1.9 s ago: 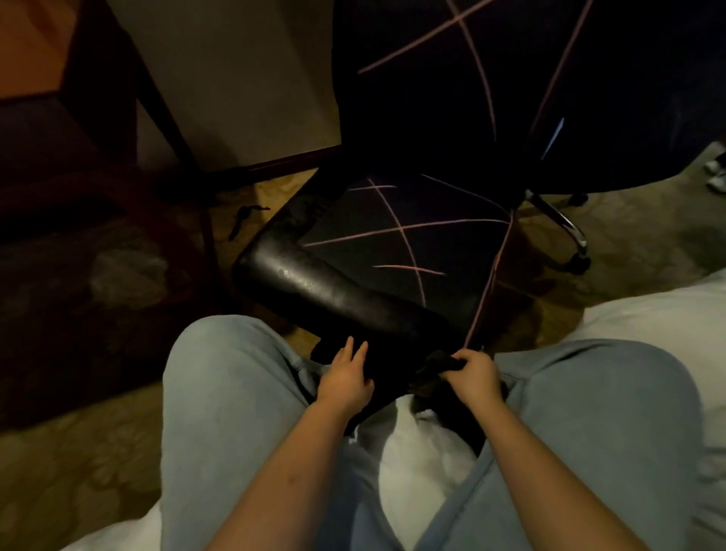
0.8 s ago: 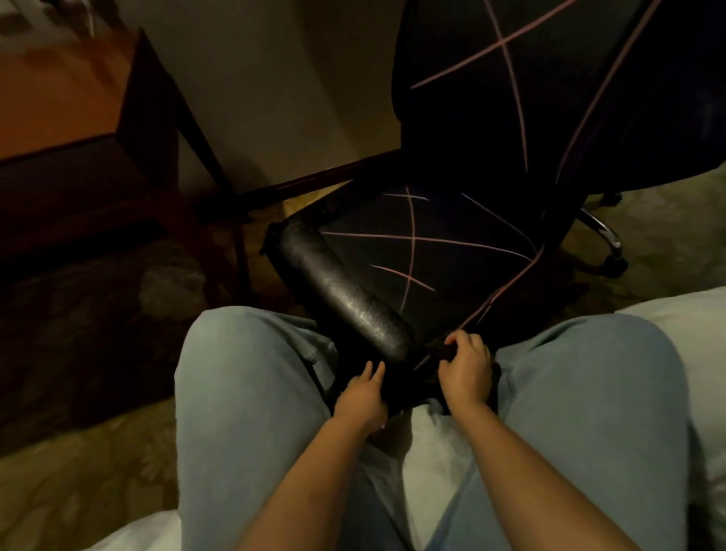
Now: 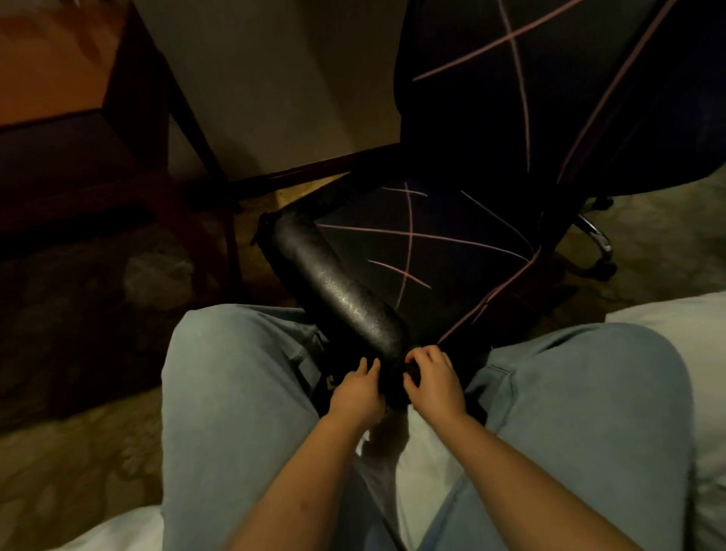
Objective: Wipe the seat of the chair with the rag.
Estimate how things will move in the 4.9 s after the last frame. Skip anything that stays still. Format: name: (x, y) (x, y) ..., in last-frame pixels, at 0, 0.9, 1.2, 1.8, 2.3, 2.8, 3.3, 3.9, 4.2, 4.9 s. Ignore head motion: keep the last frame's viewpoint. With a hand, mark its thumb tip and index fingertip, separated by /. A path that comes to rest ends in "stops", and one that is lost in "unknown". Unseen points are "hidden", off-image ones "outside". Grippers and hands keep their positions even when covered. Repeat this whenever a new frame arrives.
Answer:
small dark rag: (412, 370) (436, 353) (407, 374) (428, 364) (408, 372) (416, 369) (413, 365) (406, 379) (429, 359) (405, 380)
right hand: (405, 374)/(408, 362) (429, 351)/(430, 341) (399, 377)/(398, 365) (420, 361)/(423, 354) (404, 376)/(403, 369) (410, 374)/(411, 360) (413, 372)/(410, 363) (401, 386)/(397, 374) (424, 361)/(423, 353) (400, 386)/(395, 378)

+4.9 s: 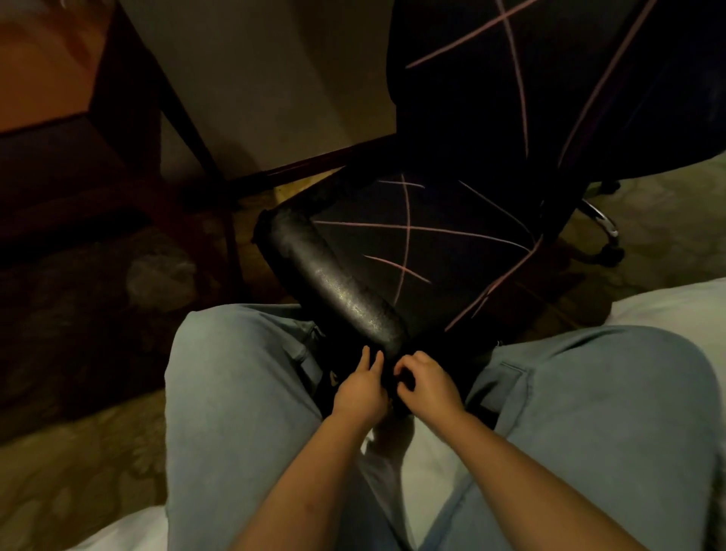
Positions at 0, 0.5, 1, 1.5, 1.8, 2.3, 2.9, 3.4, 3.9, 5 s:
small dark rag: (405, 376) (434, 351) (410, 367) (433, 353) (403, 375) (442, 345) (411, 357) (420, 356) (424, 349) (450, 339)
right hand: (399, 383)/(395, 375) (429, 351)/(428, 341) (405, 370)/(400, 362) (429, 354)/(427, 343) (398, 375)/(392, 364) (439, 343)/(436, 333) (407, 356)/(403, 350) (418, 355)/(413, 347) (422, 347)/(417, 340) (450, 338)/(446, 331)

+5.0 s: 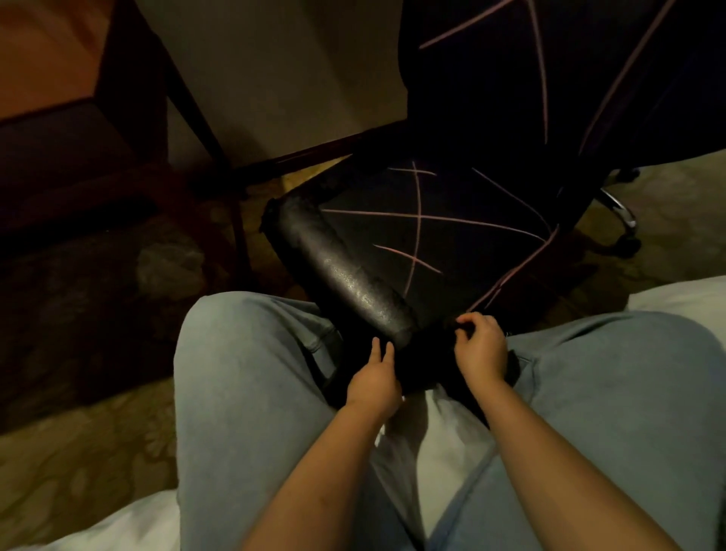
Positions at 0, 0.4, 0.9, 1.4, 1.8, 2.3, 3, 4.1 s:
small dark rag: (462, 331) (435, 348) (460, 330) (428, 343) (448, 329) (425, 349) (451, 334) (441, 336)
right hand: (462, 330)/(457, 322) (431, 350)/(426, 343) (461, 328)/(456, 320) (427, 343)/(421, 337) (446, 328)/(442, 321) (425, 352)/(417, 345) (450, 334)/(446, 327) (440, 337)/(433, 330)

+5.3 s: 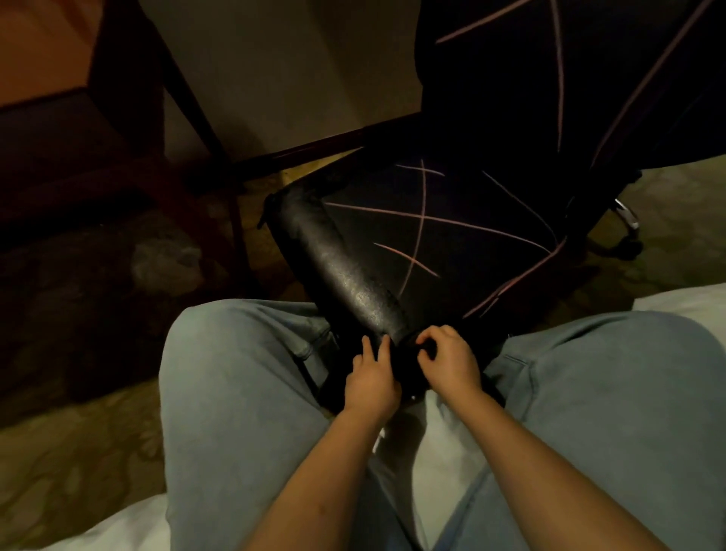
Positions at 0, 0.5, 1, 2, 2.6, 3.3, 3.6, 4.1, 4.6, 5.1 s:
small dark rag: (427, 347) (447, 337) (433, 343) (453, 333) (421, 351) (444, 333) (405, 355) (442, 329) (412, 344) (450, 325)
left hand: (392, 374)/(383, 331) (393, 369)/(381, 331) (392, 370)/(381, 332) (403, 368)/(400, 364) (405, 368)/(401, 361) (391, 367)/(386, 365) (390, 363)/(383, 353) (383, 365)/(376, 359) (386, 364)/(380, 328) (389, 365)/(381, 328)
right hand: (423, 349)/(419, 342) (443, 338)/(440, 330) (429, 346)/(428, 338) (449, 332)/(448, 323) (416, 355)/(410, 348) (443, 334)/(440, 326) (401, 359)/(393, 351) (442, 326)/(438, 318) (410, 349)/(406, 341) (452, 330)/(449, 322)

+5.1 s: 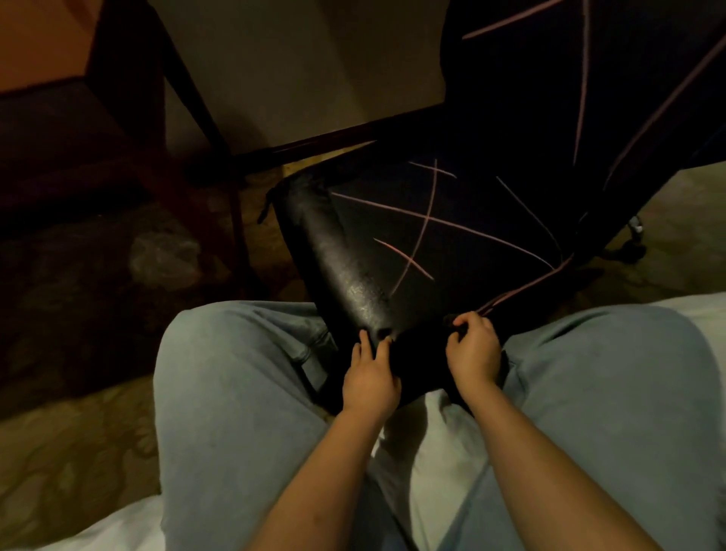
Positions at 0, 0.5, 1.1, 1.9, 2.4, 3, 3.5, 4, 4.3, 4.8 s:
small dark rag: (456, 328) (417, 337) (399, 340) (411, 329) (426, 314) (456, 318) (420, 324) (465, 324) (411, 328) (447, 329)
left hand: (393, 368)/(385, 330) (378, 364)/(359, 321) (371, 361)/(363, 319) (349, 355)/(336, 308) (367, 351)/(352, 310) (370, 349)/(359, 311) (375, 353)/(364, 318) (374, 355)/(364, 320) (372, 357)/(362, 322) (380, 357)/(367, 322)
right hand: (458, 333)/(455, 325) (416, 340)/(409, 333) (395, 343)/(389, 335) (409, 330)/(404, 323) (422, 316)/(423, 301) (461, 318)/(461, 300) (417, 327)/(414, 311) (476, 321)/(481, 309) (406, 332)/(405, 320) (453, 323)/(453, 312)

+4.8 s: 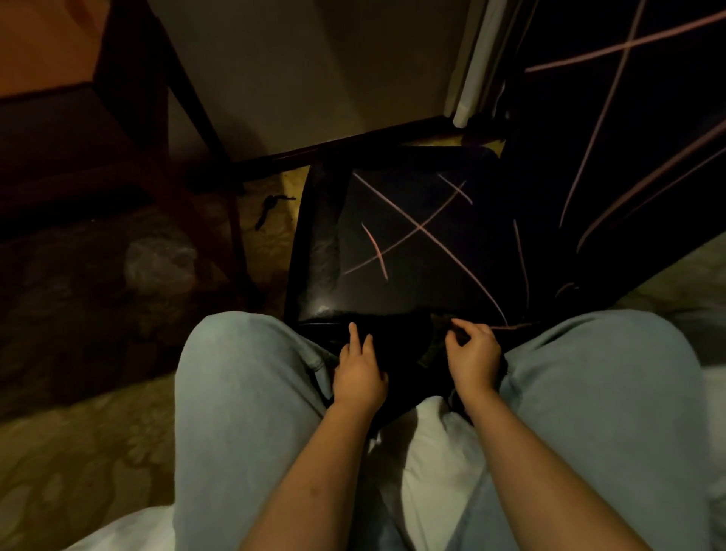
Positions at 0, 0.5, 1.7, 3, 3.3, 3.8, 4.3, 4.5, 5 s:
small dark rag: (447, 337) (397, 343) (424, 338) (477, 333) (432, 329) (513, 335) (443, 333) (473, 336) (478, 335)
left hand: (380, 365)/(368, 330) (380, 369)/(367, 332) (391, 369)/(378, 331) (410, 369)/(398, 330) (401, 370)/(391, 331) (417, 373)/(406, 333) (426, 379)/(412, 335) (439, 379)/(426, 335) (438, 382)/(427, 337)
right hand: (453, 331)/(453, 321) (399, 345)/(393, 330) (426, 340)/(423, 323) (481, 333)/(480, 323) (430, 330)/(430, 324) (516, 336)/(521, 327) (441, 332)/(441, 326) (472, 334)/(473, 327) (478, 333)/(478, 325)

